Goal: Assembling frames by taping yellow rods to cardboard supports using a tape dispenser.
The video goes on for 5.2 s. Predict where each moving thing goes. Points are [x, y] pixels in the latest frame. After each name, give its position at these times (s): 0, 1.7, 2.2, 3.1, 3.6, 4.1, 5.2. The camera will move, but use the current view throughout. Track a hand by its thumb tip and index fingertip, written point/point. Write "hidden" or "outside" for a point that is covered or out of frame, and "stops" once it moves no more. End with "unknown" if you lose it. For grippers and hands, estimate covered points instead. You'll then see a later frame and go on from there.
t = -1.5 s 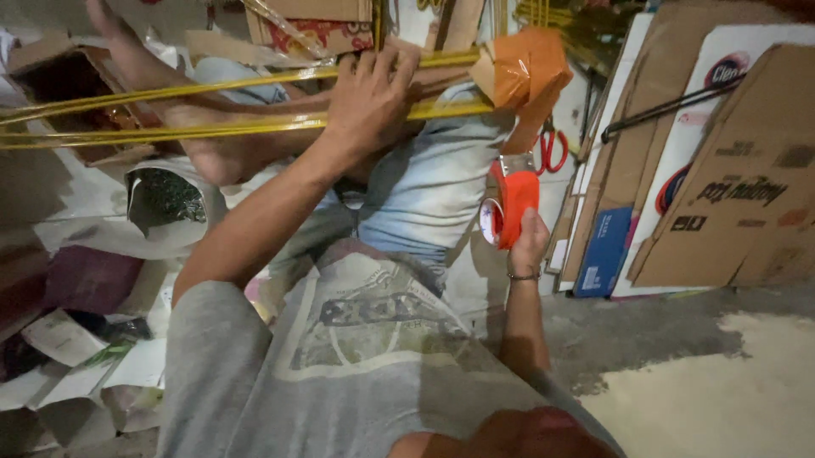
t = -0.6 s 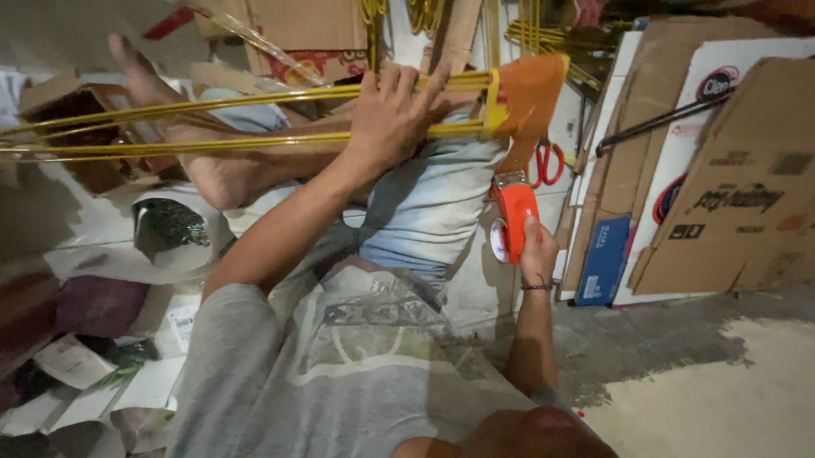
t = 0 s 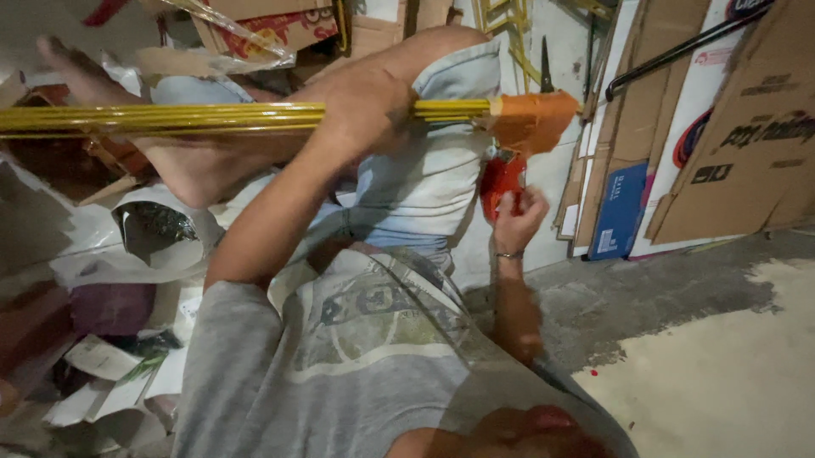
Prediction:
yellow rod bundle with taped end: [280, 118] outside outside outside stops
left hand: [400, 127]/[393, 112] outside unknown
right hand: [510, 193]/[533, 185] [408, 88]/[408, 87] [401, 61]/[410, 61] outside outside outside [521, 94]/[519, 89]

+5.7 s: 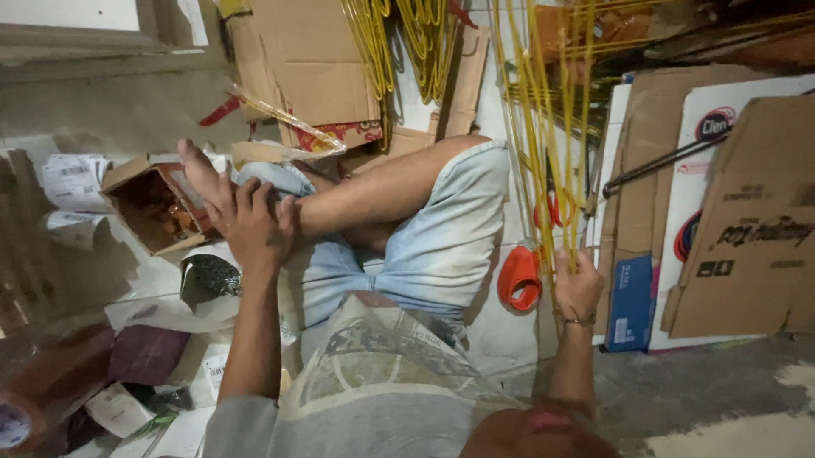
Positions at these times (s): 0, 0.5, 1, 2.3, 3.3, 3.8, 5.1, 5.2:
yellow hairpin rod bundle: [550, 121] [382, 174] [304, 193] [370, 205] [353, 193] [350, 194] [334, 200] [333, 200]
left hand: [293, 197]/[272, 187] [374, 190]/[355, 145] [245, 197]/[276, 163] [139, 220]/[169, 191] [406, 224]/[400, 156] [402, 222]/[410, 168] [378, 201]/[397, 173] [379, 195]/[396, 173]
right hand: [565, 246]/[563, 264] [489, 253]/[498, 256] [418, 237]/[434, 206] [597, 199]/[596, 199] [579, 194]/[553, 199] [557, 205]/[567, 188] [519, 190]/[555, 174] [528, 175]/[547, 168]

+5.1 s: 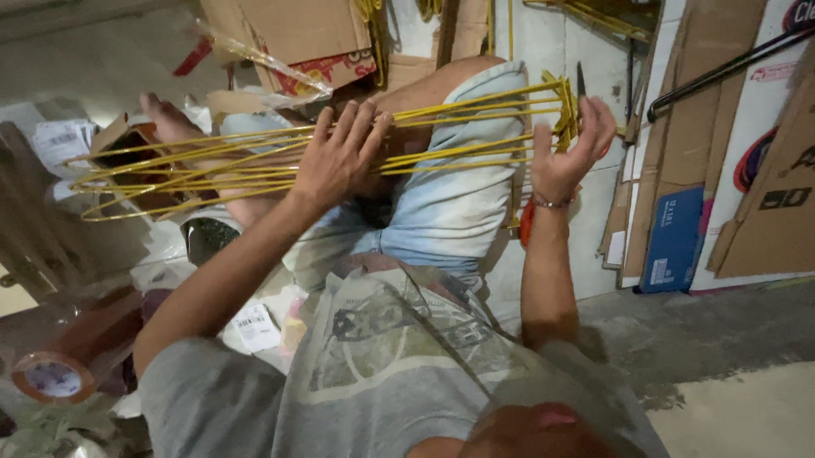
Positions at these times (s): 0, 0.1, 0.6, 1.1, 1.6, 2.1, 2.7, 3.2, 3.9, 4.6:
yellow hairpin rod bundle: [329, 153] [327, 154] [315, 148] [306, 150] [263, 169] [268, 156] [293, 160] [287, 156] [289, 159] [265, 155]
left hand: [369, 153]/[386, 118] [369, 146]/[385, 118] [368, 159]/[376, 117] [345, 137]/[348, 115] [311, 138]/[307, 120] [352, 182]/[318, 109] [387, 196]/[371, 115] [367, 145]/[364, 116] [382, 175]/[360, 113] [341, 136]/[331, 122]
right hand: [536, 126]/[582, 101] [546, 106]/[572, 94] [556, 130]/[579, 133] [565, 116]/[564, 125] [405, 192]/[425, 127] [424, 170]/[441, 101] [415, 163]/[422, 111] [422, 176]/[428, 108] [421, 176]/[429, 104] [454, 157]/[436, 108]

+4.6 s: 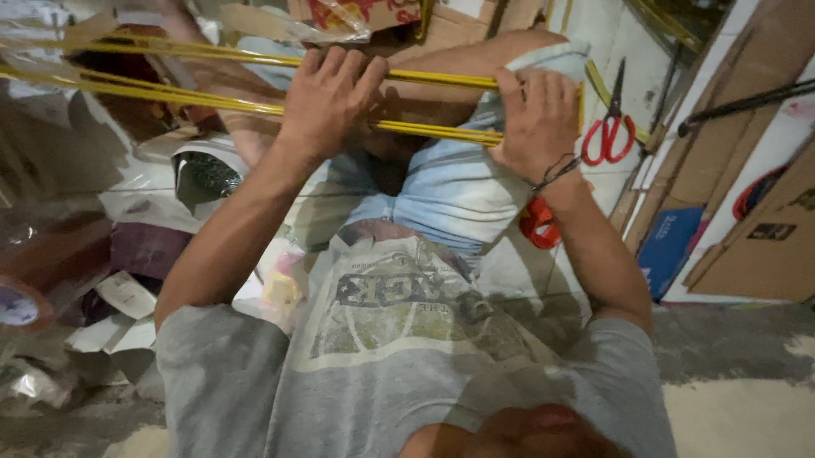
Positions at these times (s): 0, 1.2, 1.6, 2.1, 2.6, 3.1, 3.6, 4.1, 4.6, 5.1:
yellow hairpin rod bundle: [293, 87] [264, 76] [255, 75] [270, 76] [283, 84] [256, 83] [277, 92] [291, 93] [297, 91] [291, 86]
small cardboard piece: outside outside outside outside [604, 117] [561, 118] [585, 149] [555, 146] [514, 129] [517, 112]
left hand: [384, 83]/[378, 63] [425, 97]/[427, 84] [422, 104]/[424, 88] [422, 96]/[425, 73] [400, 142]/[418, 73] [394, 144]/[409, 90] [426, 127]/[434, 97] [418, 137]/[437, 94] [419, 126]/[435, 84] [499, 176]/[490, 139]
right hand: [498, 132]/[500, 73] [411, 134]/[428, 52] outside outside [536, 138]/[543, 109] [559, 106]/[665, 66] [654, 151]/[686, 135] [621, 193]/[591, 137] [514, 169]/[526, 125] [502, 176]/[505, 140]

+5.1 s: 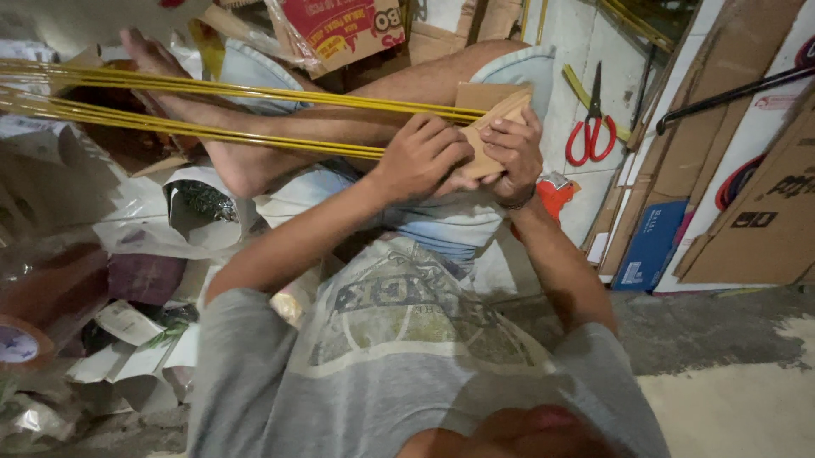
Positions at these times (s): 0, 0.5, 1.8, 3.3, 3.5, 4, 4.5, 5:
yellow hairpin rod bundle: [274, 117] [275, 115] [258, 116] [252, 124] [262, 133] [270, 125] [265, 130] [260, 128]
small cardboard piece: [492, 127] [511, 133] [501, 124] [511, 119] [495, 122] [495, 123] [490, 118] [483, 104]
left hand: [479, 188]/[468, 153] [505, 112]/[502, 79] [504, 86]/[497, 78] [510, 118]/[502, 73] [492, 122]/[505, 70] [486, 135]/[495, 103] [480, 127]/[495, 103] [480, 114]/[491, 90]
right hand: [483, 187]/[484, 151] [514, 144]/[515, 144] [516, 115]/[513, 77] [485, 135]/[524, 78] [501, 114]/[511, 85] [497, 165]/[513, 122] [500, 140]/[496, 116] [506, 125]/[506, 99]

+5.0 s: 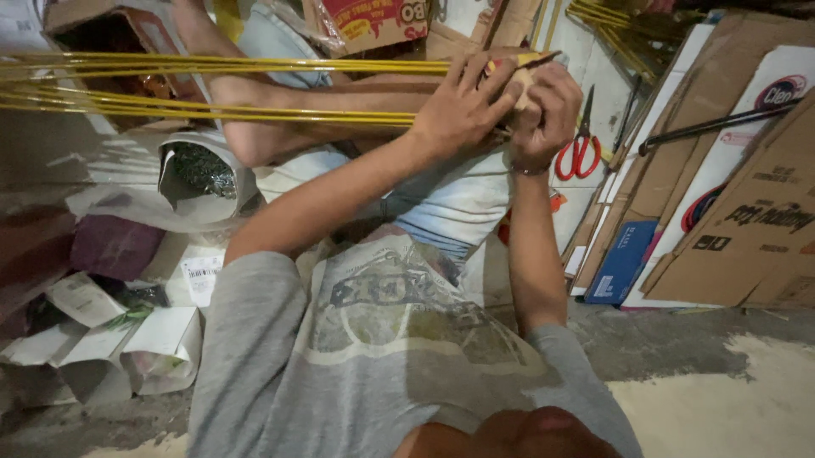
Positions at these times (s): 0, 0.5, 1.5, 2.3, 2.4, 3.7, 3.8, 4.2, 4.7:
orange tape dispenser: [525, 219] [525, 213] [539, 204] [515, 220] [496, 232] [560, 136] [555, 127] [540, 190] [537, 199]
yellow hairpin rod bundle: [287, 89] [282, 94] [297, 94] [283, 88] [276, 87] [289, 91] [289, 89] [304, 95] [309, 75]
small cardboard piece: [520, 87] [528, 101] [544, 105] [549, 106] [548, 97] [570, 61] [566, 52] [581, 97] [563, 99]
left hand: [503, 105]/[517, 82] [506, 132]/[518, 98] [514, 132]/[525, 113] [518, 137]/[581, 92] [563, 103]/[585, 87] [470, 125]/[500, 51] [474, 81]/[494, 40] [479, 100]/[465, 78] [492, 98]/[518, 29]
right hand: [539, 109]/[536, 88] [495, 222]/[539, 212] [540, 241]/[581, 208] [541, 227]/[504, 229] [525, 229]/[492, 229] [562, 146]/[549, 140] [561, 142]/[543, 140] [553, 205]/[532, 207] [550, 212]/[534, 222]

